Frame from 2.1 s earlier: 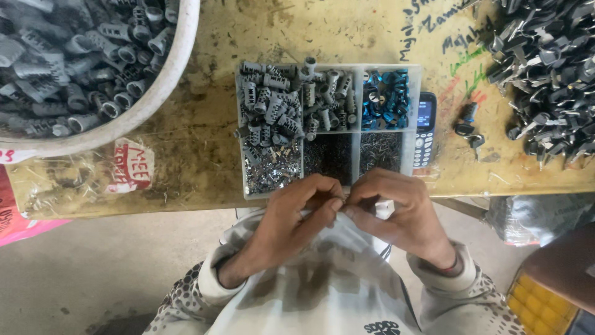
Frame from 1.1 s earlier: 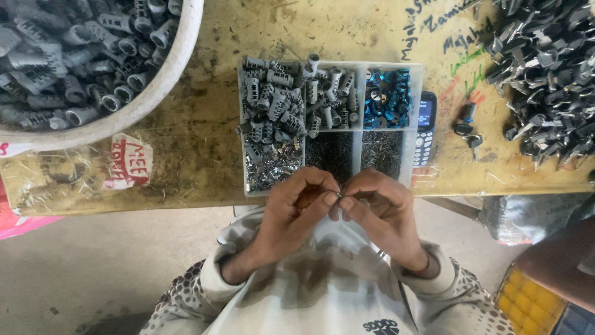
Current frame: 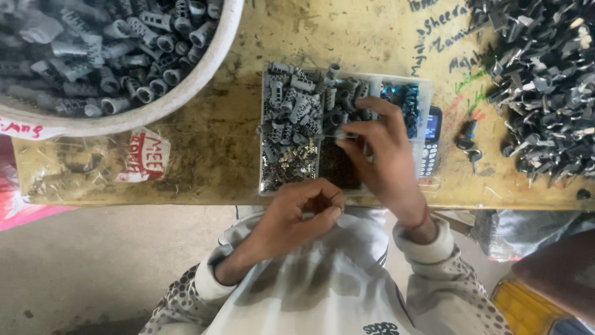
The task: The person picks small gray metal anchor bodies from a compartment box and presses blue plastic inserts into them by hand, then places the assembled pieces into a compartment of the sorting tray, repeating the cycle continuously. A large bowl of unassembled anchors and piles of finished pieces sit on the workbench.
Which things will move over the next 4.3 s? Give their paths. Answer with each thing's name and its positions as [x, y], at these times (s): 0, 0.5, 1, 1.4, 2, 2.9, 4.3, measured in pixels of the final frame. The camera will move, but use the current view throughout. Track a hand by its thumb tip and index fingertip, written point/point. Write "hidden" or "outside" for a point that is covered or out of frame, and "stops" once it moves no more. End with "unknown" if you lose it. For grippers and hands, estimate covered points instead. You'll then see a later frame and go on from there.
gray slotted metal cylinder: [342, 135] [352, 196] [345, 198] [339, 201] [345, 201] [350, 196] [342, 201]
left hand: [335, 212]/[336, 210] [335, 209]/[338, 207] [336, 208]/[334, 205] [334, 206]/[330, 203] [335, 208]/[340, 201] [338, 211]/[344, 202] [348, 207]/[347, 191]
right hand: [346, 145]/[351, 129] [351, 205]/[348, 185] [351, 203]/[349, 187] [358, 206]/[349, 195] [391, 127]/[390, 118] [364, 202]/[356, 187] [456, 148]/[471, 142]

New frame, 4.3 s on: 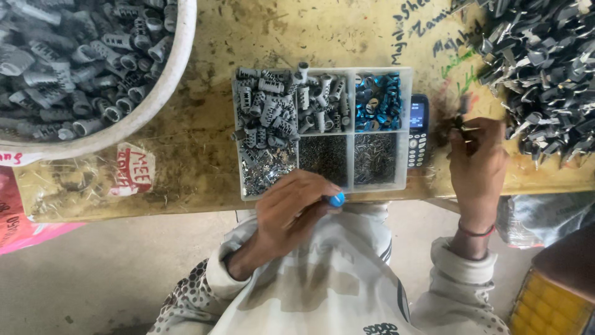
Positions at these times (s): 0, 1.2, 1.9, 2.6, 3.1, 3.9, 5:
black keys with blue-capped lock cylinder: [460, 123] [318, 176] hidden hidden hidden hidden hidden
left hand: [337, 205]/[333, 189] [330, 202]/[327, 182] [288, 185]/[286, 178] [284, 178]/[283, 169] [287, 188]/[279, 180] [285, 186]/[287, 176] [319, 198]/[323, 188]
right hand: [455, 133]/[470, 126] [329, 220]/[342, 178] [400, 135]/[417, 120] [334, 172]/[332, 160] [328, 171]/[332, 162] [342, 167]/[329, 164] [380, 171]/[382, 164]

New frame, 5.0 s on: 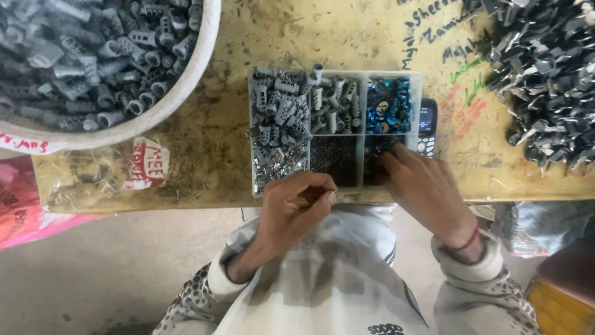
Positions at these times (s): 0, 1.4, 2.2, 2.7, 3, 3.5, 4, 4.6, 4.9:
left hand: [327, 199]/[331, 189] [336, 204]/[340, 193] [333, 212]/[337, 201] [326, 220]/[332, 210] [310, 245]/[314, 241] [312, 216]/[313, 211] [323, 211]/[319, 206] [321, 213]/[315, 211] [322, 197]/[326, 191]
right hand: [387, 175]/[389, 167] [353, 205]/[354, 193] [344, 209]/[347, 196] [346, 221]/[339, 206] [298, 176]/[284, 155] [337, 209]/[325, 192] [338, 206]/[337, 189] [339, 207]/[334, 194] [342, 202]/[337, 189]

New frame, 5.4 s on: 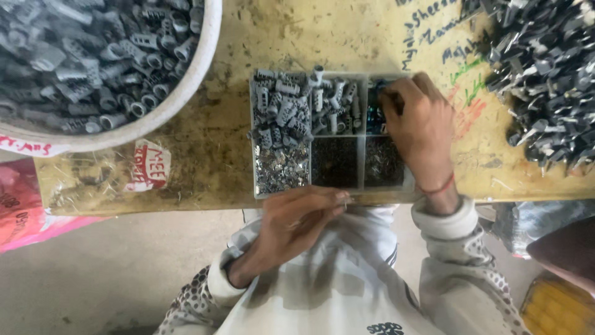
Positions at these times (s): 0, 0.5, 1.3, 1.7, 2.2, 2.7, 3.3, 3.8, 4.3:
gray slotted metal cylinder: [347, 200] [349, 198] [342, 205] [338, 209] [335, 197] [336, 196] hidden hidden [451, 129]
shiny blue cap: hidden [400, 112] [367, 173] [347, 209] [344, 197] [345, 195] hidden hidden [456, 137]
black-headed keys: hidden hidden hidden hidden [490, 91] [520, 87] [494, 136] [474, 176] [458, 158]
left hand: [334, 210]/[336, 205] [341, 204]/[343, 200] [332, 225]/[351, 203] [345, 213]/[348, 198] [343, 204]/[346, 186] [340, 200]/[344, 185] [339, 218]/[345, 195] [335, 212]/[335, 181] [283, 175]/[283, 171]
right hand: [386, 93]/[393, 89] [408, 116]/[407, 97] [356, 210]/[357, 184] [401, 160]/[410, 161] [466, 90]/[476, 80] [517, 81]/[527, 90] [369, 213]/[353, 173] [454, 174]/[468, 147] [337, 181]/[332, 164]

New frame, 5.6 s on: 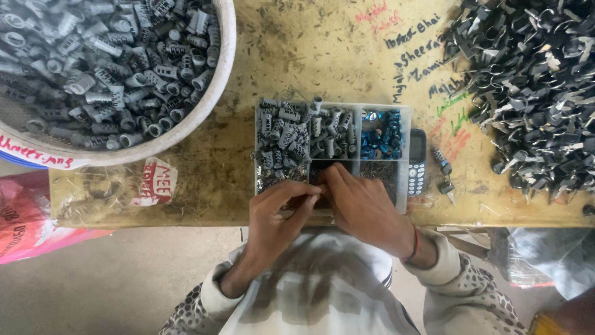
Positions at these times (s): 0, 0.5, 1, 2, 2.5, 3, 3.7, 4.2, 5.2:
left hand: [311, 197]/[314, 188] [306, 201]/[308, 192] [309, 202]/[312, 191] [332, 208]/[334, 197] [334, 208]/[337, 195] [334, 208]/[338, 196] [334, 211]/[337, 202] [332, 216]/[335, 204] [325, 216]/[329, 210]
right hand: [333, 195]/[330, 184] [368, 196]/[364, 207] [336, 197]/[336, 188] [349, 207]/[345, 200] [349, 203]/[344, 200] [351, 203]/[341, 199] [348, 205]/[339, 202] [347, 217]/[344, 206] [367, 217]/[366, 210]

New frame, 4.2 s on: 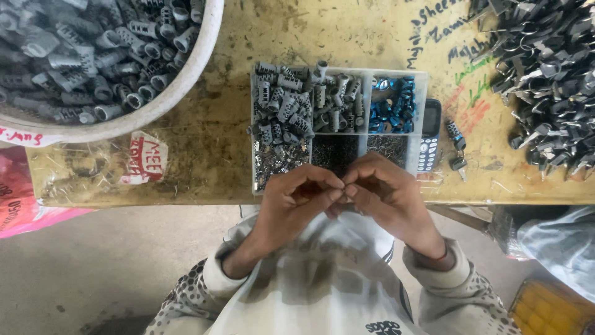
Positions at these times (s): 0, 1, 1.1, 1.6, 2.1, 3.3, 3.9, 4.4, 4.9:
gray slotted metal cylinder: hidden hidden hidden hidden hidden hidden hidden [348, 117] [357, 198]
left hand: [335, 192]/[338, 180] [327, 192]/[332, 186] [333, 198]/[337, 190] [337, 210]/[342, 202] [338, 205]/[338, 196] [335, 218]/[340, 212] [328, 216]/[333, 208] [332, 225]/[334, 225] [330, 211]/[331, 208]
right hand: [351, 193]/[348, 182] [372, 194]/[371, 186] [358, 212]/[359, 202] [350, 217]/[350, 209] [348, 211]/[356, 200] [343, 223]/[343, 209] [350, 218]/[343, 210] [347, 132]/[353, 117] [350, 212]/[348, 187]

